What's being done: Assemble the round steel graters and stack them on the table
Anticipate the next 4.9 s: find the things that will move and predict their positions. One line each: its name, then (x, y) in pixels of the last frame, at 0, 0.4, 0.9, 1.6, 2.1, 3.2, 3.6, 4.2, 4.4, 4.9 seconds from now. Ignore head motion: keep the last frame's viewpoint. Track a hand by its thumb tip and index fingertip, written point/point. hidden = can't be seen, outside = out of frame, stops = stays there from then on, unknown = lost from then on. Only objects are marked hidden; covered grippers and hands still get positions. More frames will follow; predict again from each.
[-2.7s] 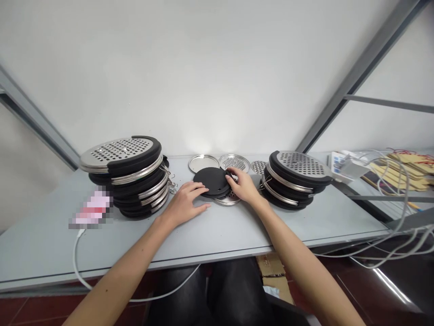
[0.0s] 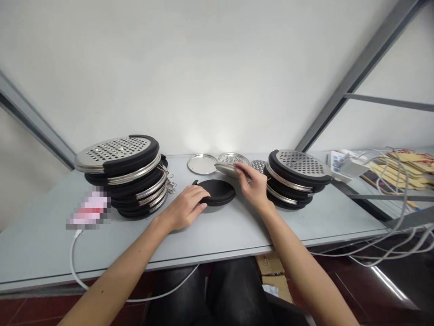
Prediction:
black round plastic base: (215, 192) (210, 197) (206, 201) (206, 198) (207, 199) (209, 199) (208, 196) stops
round steel tin with perforated top: (233, 171) (221, 181) (219, 186) (219, 187) (216, 191) (212, 193) stops
left hand: (205, 205)/(212, 199) (196, 197)/(200, 204) (192, 198)/(206, 187) (195, 191)/(196, 179) (209, 212)/(203, 181) (209, 215)/(203, 178) (208, 212)/(199, 175) (204, 211)/(198, 174) (205, 210)/(198, 175) (205, 210)/(201, 178)
right hand: (239, 171)/(234, 164) (221, 191)/(213, 188) (216, 200)/(208, 196) (225, 182)/(227, 172) (224, 184)/(224, 176) (217, 190)/(215, 180) (222, 190)/(221, 173) (226, 207)/(222, 174) (224, 207)/(220, 176) unknown

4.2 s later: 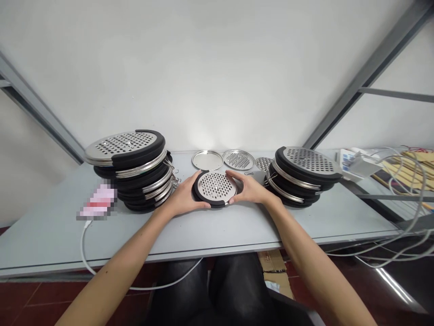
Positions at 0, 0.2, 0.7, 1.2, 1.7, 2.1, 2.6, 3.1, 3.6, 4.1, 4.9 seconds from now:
black round plastic base: (214, 191) (214, 191) (214, 191) (213, 191) (214, 191) (213, 187) (216, 178) (217, 175) (214, 166) (217, 173) (309, 156)
round steel tin with perforated top: (216, 187) (216, 186) (216, 186) (216, 187) (215, 187) (214, 182) (222, 172) (224, 163) (225, 152) (222, 164) (310, 148)
left hand: (208, 206)/(202, 170) (209, 206)/(202, 171) (209, 205)/(205, 173) (208, 206)/(206, 174) (210, 211)/(206, 175) (211, 196)/(204, 174) (204, 188)/(205, 176) (200, 181)/(200, 174) (194, 174)/(196, 167) (203, 179)/(204, 178) (209, 189)/(212, 187)

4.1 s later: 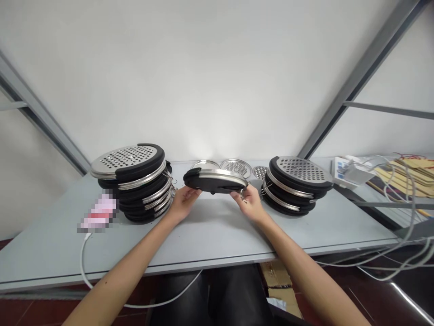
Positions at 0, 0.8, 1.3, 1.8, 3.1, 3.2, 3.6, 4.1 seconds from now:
black round plastic base: (214, 184) (298, 167) (304, 171) (300, 172) (304, 171) stops
round steel tin with perforated top: (218, 175) (298, 160) (304, 165) (300, 166) (304, 166) stops
left hand: (201, 189)/(203, 188) (207, 199)/(210, 197) (208, 200)/(210, 200) stops
right hand: (230, 191)/(226, 186) (317, 171)/(310, 162) (323, 179)/(319, 168) (316, 185)/(310, 166) (313, 217)/(326, 201) (288, 222)/(290, 207) (222, 180)/(220, 170) unknown

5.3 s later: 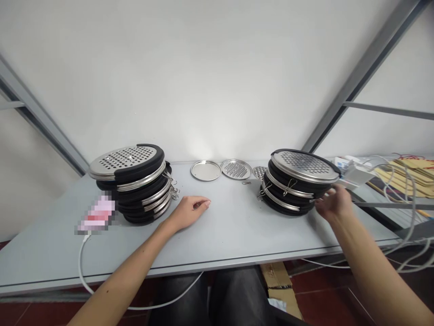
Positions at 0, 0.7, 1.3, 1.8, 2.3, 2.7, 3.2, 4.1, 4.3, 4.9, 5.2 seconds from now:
plain round steel tray: (205, 170) (205, 170) (205, 178) (200, 188) (198, 192) (198, 193) (199, 193) (199, 193) (199, 193) (209, 196) (210, 197)
perforated steel lid with rim: (236, 169) (236, 169) (236, 169) (234, 170) (213, 171) stops
flat perforated steel insert disc: (260, 173) (260, 173) (260, 173) (260, 173) (260, 173) (260, 173) (259, 174) (241, 174) (240, 174) (236, 166) (214, 170)
left hand: (209, 204)/(212, 204) (209, 205)/(213, 205) (205, 201)/(209, 197) (206, 208)/(207, 199) (206, 206)/(207, 208) (207, 208)/(211, 204) (208, 210)/(210, 207) (208, 210)/(210, 206) (208, 210)/(210, 208) (208, 214)/(216, 213) (201, 198)/(206, 186)
right hand: (333, 179)/(313, 178) (252, 161)/(245, 155) (216, 185)/(213, 188) (232, 179)/(238, 170) (224, 186)/(217, 175) (233, 177)/(244, 167) (236, 178)/(247, 170) (236, 178)/(236, 177) (236, 179)/(234, 178) (236, 171)/(232, 171) (224, 178)/(221, 179)

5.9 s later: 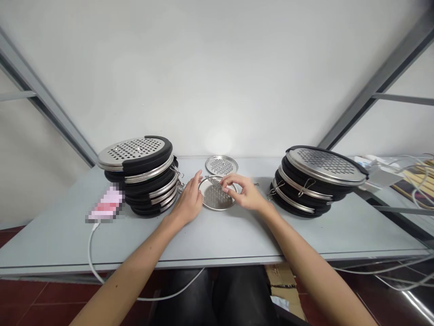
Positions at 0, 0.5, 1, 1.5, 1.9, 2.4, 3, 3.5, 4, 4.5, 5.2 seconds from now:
left hand: (200, 192)/(203, 171) (202, 190)/(202, 173) (213, 201)/(213, 189) (210, 202)/(212, 196) (210, 203)/(212, 197) (210, 205)/(212, 198) (213, 205)/(213, 199) (209, 203)/(210, 189) (211, 203)/(205, 184) (212, 204)/(204, 178) (206, 194)/(207, 188)
right hand: (225, 189)/(224, 191) (218, 197)/(214, 199) (218, 196)/(217, 199) (230, 181)/(227, 177) (230, 187)/(224, 186) (231, 189)/(224, 187) (233, 188)/(225, 187) (231, 190)/(224, 188) (233, 190)/(226, 187) (230, 187)/(225, 183) (218, 202)/(215, 188)

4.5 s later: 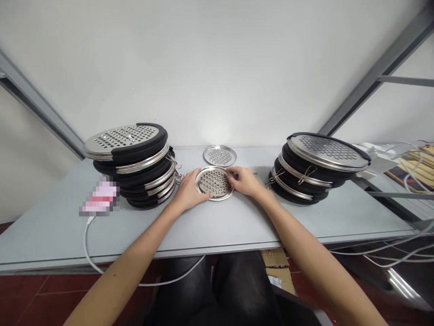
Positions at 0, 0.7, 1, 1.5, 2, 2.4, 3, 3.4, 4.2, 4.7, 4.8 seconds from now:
plain round steel tray: (214, 183) (214, 185) (214, 186) (215, 184) (214, 184) (215, 184) (222, 191) stops
flat perforated steel insert disc: (214, 183) (214, 185) (214, 186) (215, 184) (214, 184) (215, 184) (221, 191) stops
left hand: (210, 195)/(202, 168) (204, 184)/(205, 179) (205, 188)/(206, 178) (202, 188)/(206, 179) (202, 189)/(207, 179) (201, 189)/(205, 183) (203, 188)/(209, 185) (203, 188)/(210, 186) (204, 189)/(210, 187) stops
right hand: (229, 177)/(223, 172) (217, 192)/(214, 178) (215, 201)/(209, 181) (215, 197)/(209, 182) (215, 199)/(211, 178) (214, 199)/(212, 178) (217, 189)/(213, 188) (216, 194)/(213, 194) stops

